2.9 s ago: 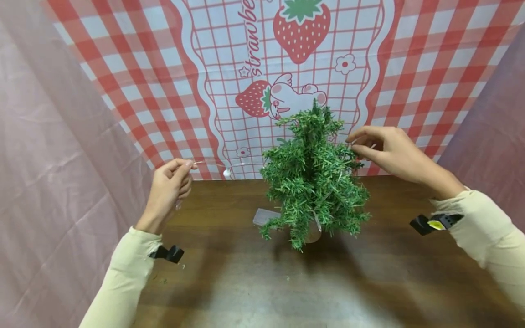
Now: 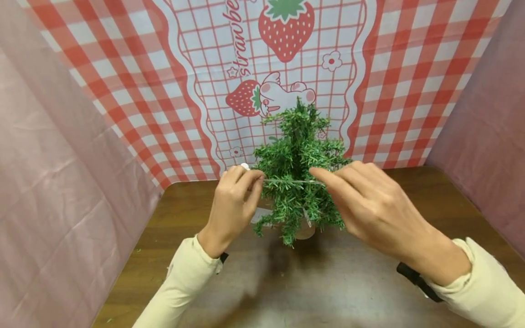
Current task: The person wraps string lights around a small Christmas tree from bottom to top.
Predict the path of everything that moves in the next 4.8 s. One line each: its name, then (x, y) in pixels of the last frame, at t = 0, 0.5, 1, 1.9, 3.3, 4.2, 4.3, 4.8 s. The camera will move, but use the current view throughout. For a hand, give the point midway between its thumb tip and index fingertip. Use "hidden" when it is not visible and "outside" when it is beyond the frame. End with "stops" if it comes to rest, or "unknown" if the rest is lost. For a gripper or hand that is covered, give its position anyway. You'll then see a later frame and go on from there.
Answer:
string lights with white bulbs: (283, 180) (301, 163) (294, 161) (304, 166) (302, 168) (299, 154) (299, 153) (297, 147)
left hand: (267, 176) (279, 171) (284, 167) (276, 173) (293, 98) (264, 130) (262, 133) (270, 134)
right hand: (323, 179) (359, 151) (361, 125) (344, 102) (305, 101) (313, 112) (313, 112) (316, 100)

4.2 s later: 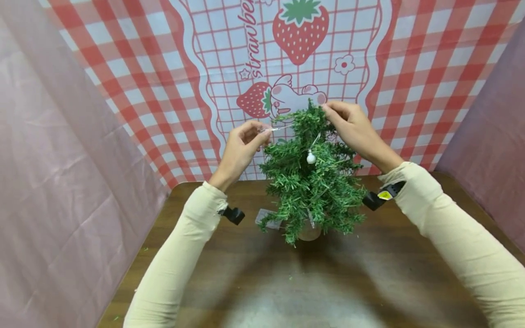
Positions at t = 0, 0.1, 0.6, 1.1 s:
left hand: (276, 131) (275, 134) (284, 136) (296, 125)
right hand: (327, 115) (326, 114) (330, 103) (310, 121)

